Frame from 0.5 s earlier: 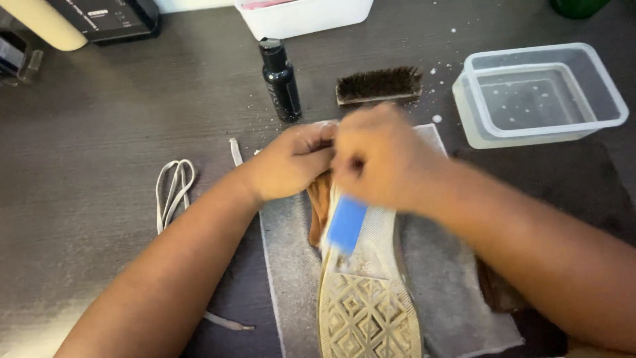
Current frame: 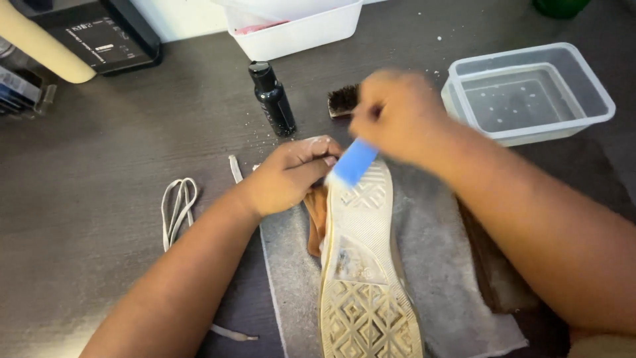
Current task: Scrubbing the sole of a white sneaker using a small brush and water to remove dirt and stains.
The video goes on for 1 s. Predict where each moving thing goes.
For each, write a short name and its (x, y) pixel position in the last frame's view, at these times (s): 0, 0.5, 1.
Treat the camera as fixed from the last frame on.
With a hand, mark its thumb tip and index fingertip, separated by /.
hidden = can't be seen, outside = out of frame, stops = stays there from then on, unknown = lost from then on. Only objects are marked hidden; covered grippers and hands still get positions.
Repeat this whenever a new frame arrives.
small blue scrub brush with white bristles: (354, 163) (342, 169) (394, 143)
left hand: (337, 157)/(351, 163) (328, 163)/(340, 170) (334, 161)/(349, 167)
right hand: (353, 118)/(376, 129) (348, 118)/(368, 127) (407, 99)/(415, 125)

